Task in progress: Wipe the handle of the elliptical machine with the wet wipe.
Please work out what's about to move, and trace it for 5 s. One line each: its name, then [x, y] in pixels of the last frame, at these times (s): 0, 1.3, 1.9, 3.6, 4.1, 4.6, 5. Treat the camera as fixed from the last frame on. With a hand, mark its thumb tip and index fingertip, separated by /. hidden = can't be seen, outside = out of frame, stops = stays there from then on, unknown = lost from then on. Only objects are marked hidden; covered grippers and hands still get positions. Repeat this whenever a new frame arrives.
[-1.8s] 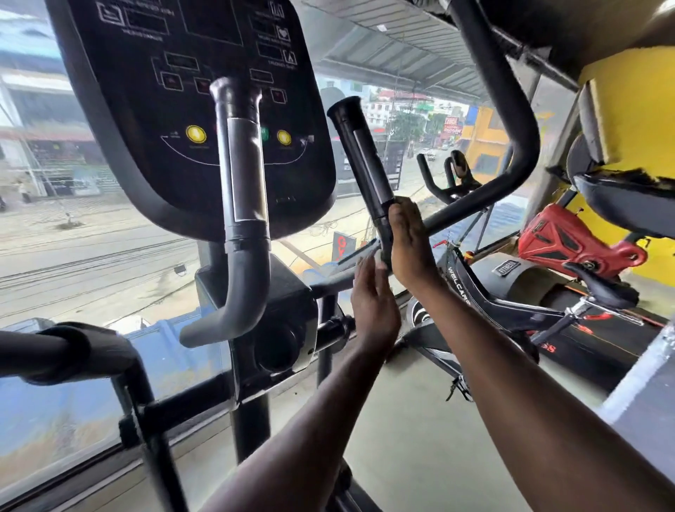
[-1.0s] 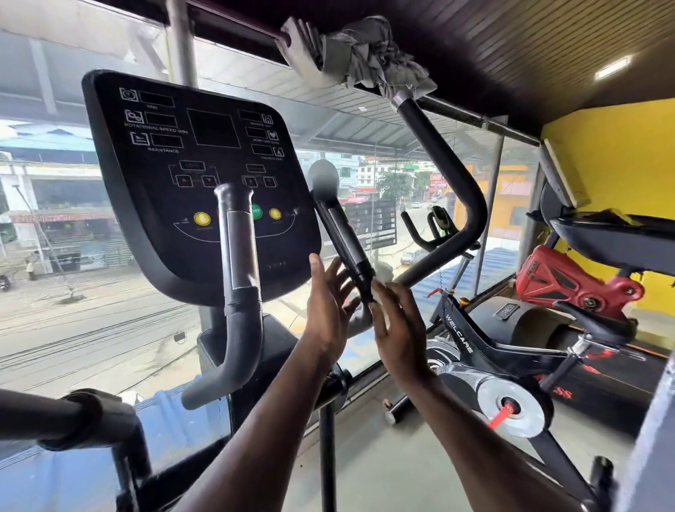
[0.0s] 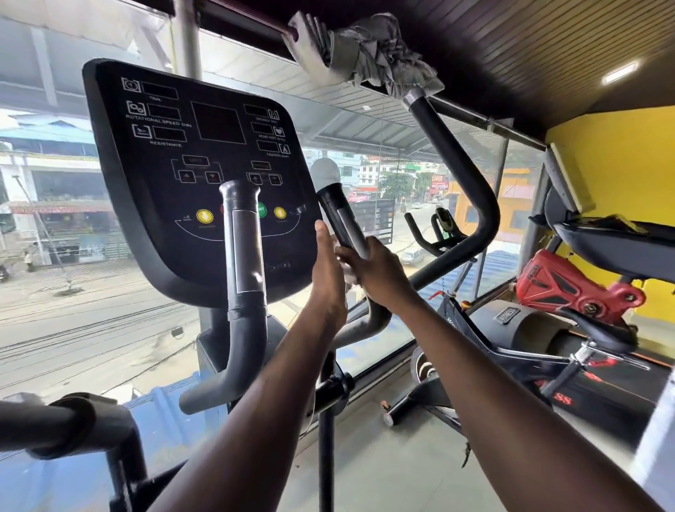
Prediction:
white wet wipe: hidden hidden [363, 338] hidden hidden [392, 254] [359, 230]
left hand: [320, 221]/[362, 232] [363, 287]/[379, 302] [363, 321]/[373, 327] [346, 328]/[363, 340] [358, 302]/[378, 307] [355, 279]/[368, 279] [318, 236]/[335, 249]
right hand: [336, 246]/[349, 255] [386, 301]/[380, 287] [366, 351]/[369, 323] unknown

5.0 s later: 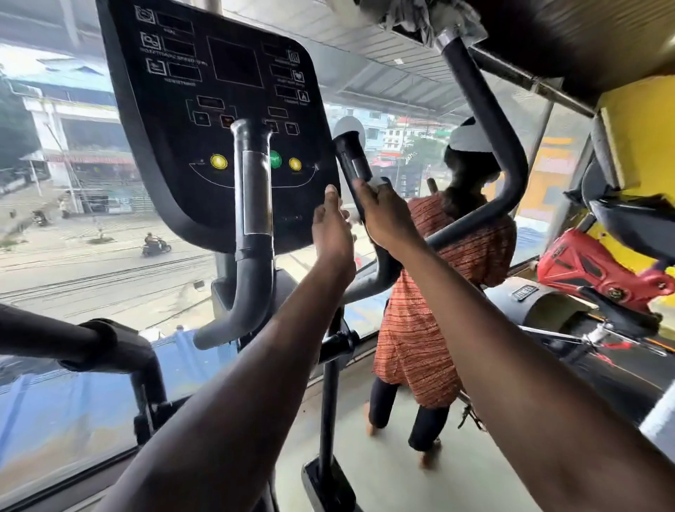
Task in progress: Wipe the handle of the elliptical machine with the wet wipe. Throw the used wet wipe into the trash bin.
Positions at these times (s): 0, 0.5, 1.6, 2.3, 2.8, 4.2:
white wet wipe: [374, 185] [366, 161] [351, 156] [389, 252] outside hidden
left hand: [332, 188]/[349, 203] [317, 165]/[346, 176] [311, 159]/[344, 173] [381, 251]/[397, 267] outside unknown
right hand: [357, 178]/[362, 194] [337, 170]/[341, 165] [341, 204]/[328, 188] [400, 264]/[395, 256] outside unknown

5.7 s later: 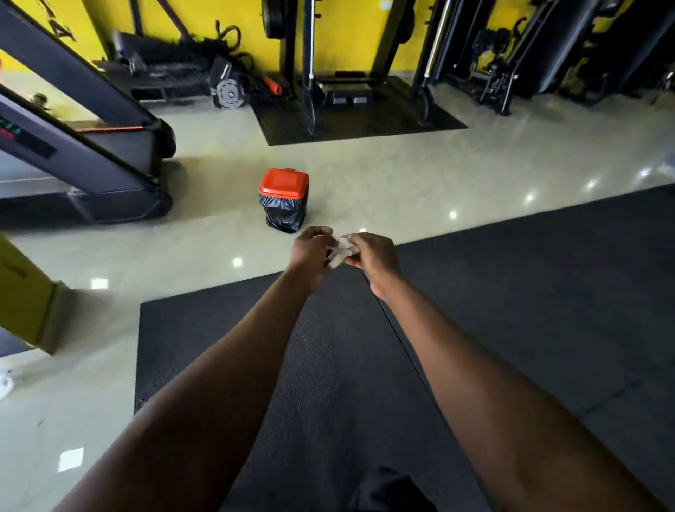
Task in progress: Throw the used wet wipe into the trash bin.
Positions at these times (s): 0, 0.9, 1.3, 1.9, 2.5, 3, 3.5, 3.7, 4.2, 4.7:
white wet wipe: [342, 251] [301, 106] [290, 88] [282, 73] [258, 71] [260, 74] [269, 96] [271, 112] [282, 165] hidden
left hand: [330, 241]/[332, 230] [293, 105]/[296, 97] [285, 89]/[285, 81] [279, 72]/[280, 69] [255, 70]/[256, 68] [258, 74]/[256, 69] [267, 96]/[263, 91] [269, 113]/[268, 108] [279, 162]/[282, 163] [285, 162]/[287, 165]
right hand: [346, 236]/[340, 235] [302, 100]/[300, 98] [290, 84]/[289, 82] [284, 69]/[283, 69] [259, 65]/[258, 67] [262, 71]/[261, 73] [269, 95]/[270, 92] [273, 115]/[275, 110] [287, 163]/[284, 165] [289, 167]/[288, 168]

